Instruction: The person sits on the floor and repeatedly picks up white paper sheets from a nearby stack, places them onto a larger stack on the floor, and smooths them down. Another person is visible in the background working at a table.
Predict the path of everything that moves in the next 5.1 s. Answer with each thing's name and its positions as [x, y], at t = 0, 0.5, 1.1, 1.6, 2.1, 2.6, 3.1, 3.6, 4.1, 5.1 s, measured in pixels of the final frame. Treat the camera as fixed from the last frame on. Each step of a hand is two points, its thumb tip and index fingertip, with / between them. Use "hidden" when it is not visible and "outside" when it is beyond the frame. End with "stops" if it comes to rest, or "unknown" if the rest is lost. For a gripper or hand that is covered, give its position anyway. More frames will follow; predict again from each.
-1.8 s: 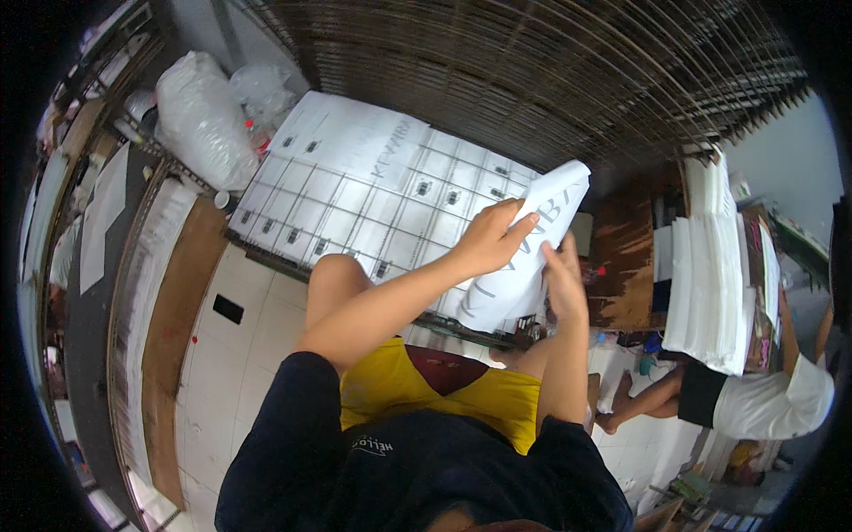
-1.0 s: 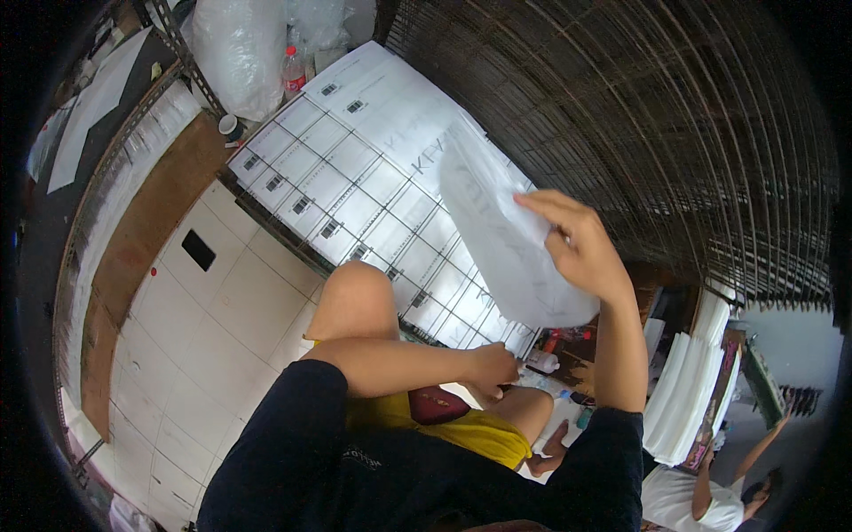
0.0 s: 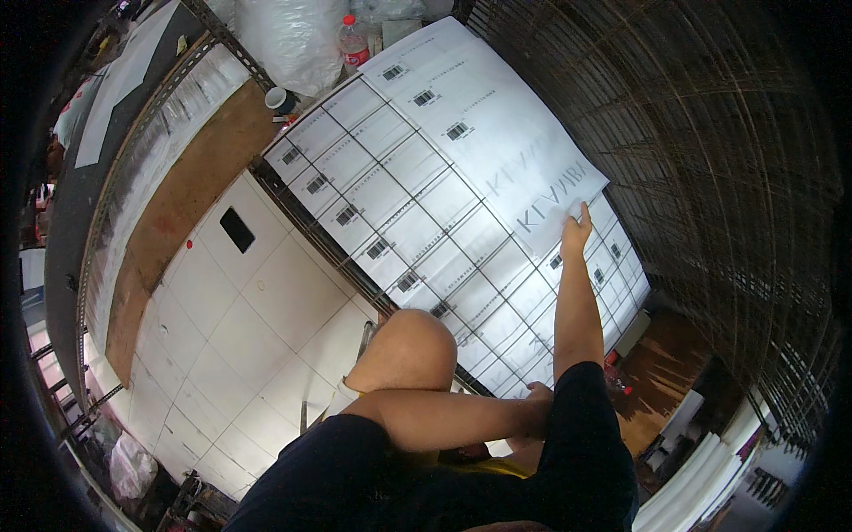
white KLAMBY printed sheet: hidden hidden hidden hidden [707, 514] [698, 500] outside [608, 454] [571, 388] [550, 185]
left hand: [548, 433]/[563, 415] [556, 432]/[558, 416] [531, 443]/[541, 430] [521, 436]/[519, 405] [515, 415]/[511, 385] [509, 408]/[515, 382] outside [650, 454]/[643, 438] [603, 362]/[598, 346] [589, 490]/[599, 493]
right hand: [566, 217]/[579, 200] [564, 218]/[576, 202] [562, 238]/[578, 223] [568, 342]/[572, 323] outside [675, 517]/[681, 514] outside [609, 463]/[649, 430] [596, 422]/[615, 396] [584, 277]/[600, 261]

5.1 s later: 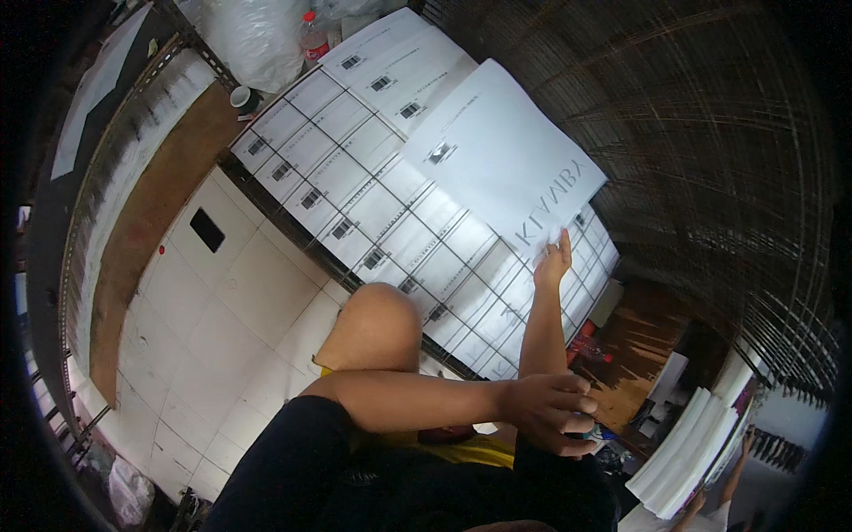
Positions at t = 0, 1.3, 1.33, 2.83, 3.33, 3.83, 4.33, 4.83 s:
white KLAMBY printed sheet: hidden hidden hidden hidden [585, 445] [559, 369] [545, 255] [527, 201]
left hand: [580, 448]/[592, 447] [575, 388]/[593, 366] [576, 387]/[591, 366] [583, 465]/[617, 457] [589, 421]/[584, 404] [546, 322]/[540, 317] [528, 473]/[542, 458] [554, 423]/[560, 410]
right hand: [549, 245]/[564, 228] [551, 330]/[568, 314] [558, 344]/[575, 329] outside [637, 429]/[664, 426] [575, 383]/[591, 363] [616, 300]/[631, 265] [559, 252]/[573, 234]

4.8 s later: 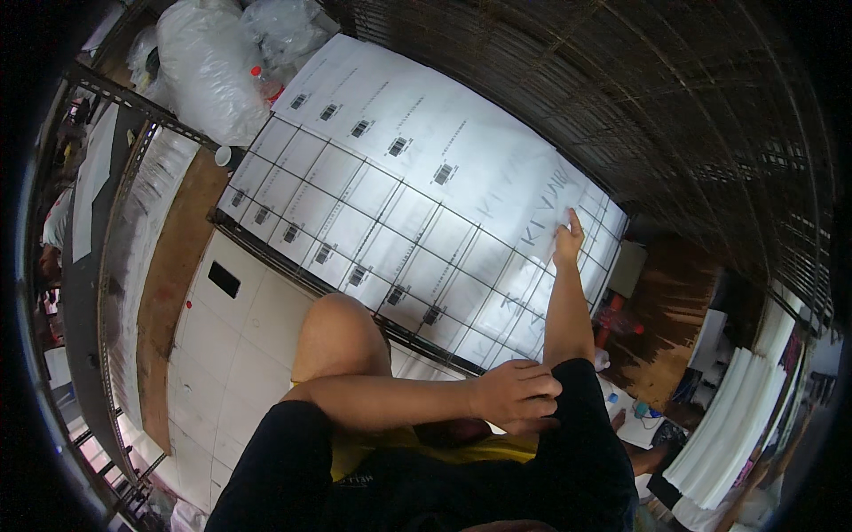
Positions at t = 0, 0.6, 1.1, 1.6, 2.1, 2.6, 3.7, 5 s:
white KLAMBY printed sheet: [507, 184] [496, 182] [472, 150] stops
white KLAMBY printed sheet: hidden hidden hidden hidden [764, 431] hidden [516, 341] [530, 207]
left hand: [549, 419]/[549, 405] [551, 410]/[552, 394] [548, 399]/[540, 384] [535, 393]/[536, 384] [527, 397]/[526, 389] [623, 469]/[664, 458] [494, 294]/[513, 285] [553, 384]/[553, 352]
right hand: [557, 227]/[568, 206] [552, 221]/[561, 198] [524, 275]/[536, 260] [666, 464]/[681, 466] [728, 458]/[740, 458] unknown

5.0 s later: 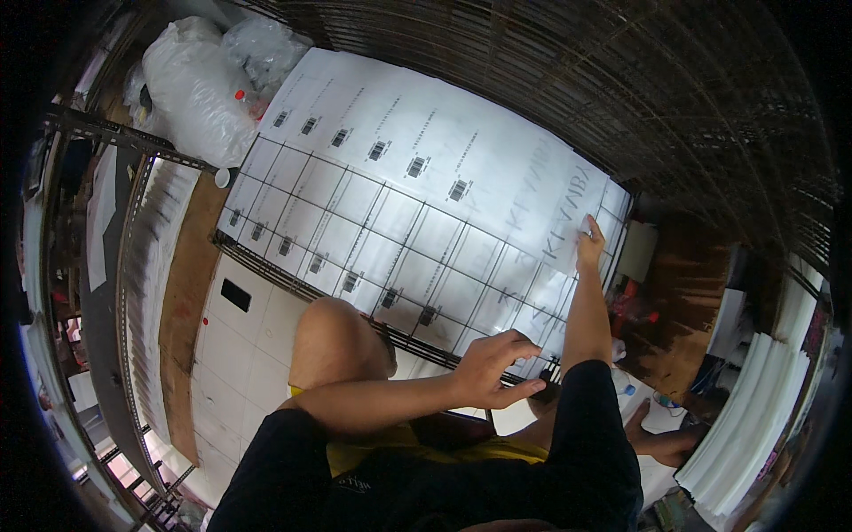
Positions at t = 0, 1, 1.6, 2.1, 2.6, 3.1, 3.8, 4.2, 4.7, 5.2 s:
white KLAMBY printed sheet: [527, 197] [485, 161] stops
white KLAMBY printed sheet: hidden hidden hidden hidden hidden [649, 433] [515, 395] [554, 236] [560, 199] [559, 204]
left hand: [541, 386]/[537, 352] [536, 376]/[537, 348] [522, 372]/[520, 359] [514, 371]/[510, 362] [550, 433]/[552, 415] [624, 413]/[640, 380] outside [501, 467]/[513, 459] [510, 438]/[524, 431] [512, 440]/[521, 427]
right hand: [580, 231]/[589, 213] [576, 259]/[588, 246] [656, 465]/[670, 465] unknown

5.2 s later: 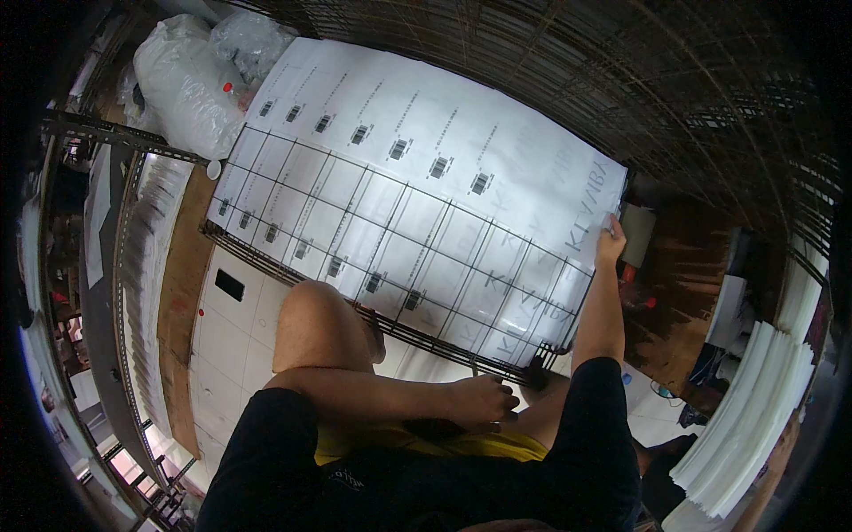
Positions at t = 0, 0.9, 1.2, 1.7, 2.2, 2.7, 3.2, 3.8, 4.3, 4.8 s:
left hand: [498, 429]/[508, 416] [489, 421]/[507, 410] [484, 416]/[498, 405] [435, 454]/[446, 433] [440, 402]/[442, 376] [281, 428]/[276, 414] [278, 462]/[276, 451] [282, 469]/[279, 459] [284, 473]/[282, 463] [302, 485]/[301, 473]
right hand: [604, 230]/[610, 215] [575, 290]/[583, 272] [535, 388]/[542, 372] [522, 367]/[527, 351] [523, 368]/[529, 351] [490, 504]/[491, 503] [483, 511]/[484, 509] [480, 522]/[481, 518] outside outside/[471, 529]

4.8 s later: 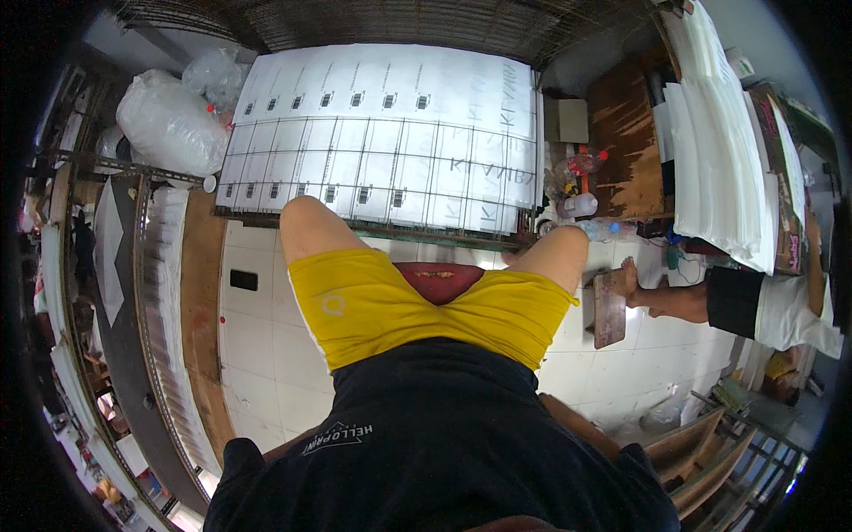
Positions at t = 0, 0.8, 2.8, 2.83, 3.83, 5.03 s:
left hand: [347, 423]/[345, 414] [424, 308]/[424, 274] [403, 290]/[389, 264] [404, 290]/[390, 264] [403, 291]/[388, 272] [442, 300]/[434, 284]
right hand: [532, 417]/[531, 412] [496, 300]/[495, 275] [497, 276]/[495, 260] [501, 273]/[499, 255] [510, 332]/[517, 301] [511, 330]/[516, 302]

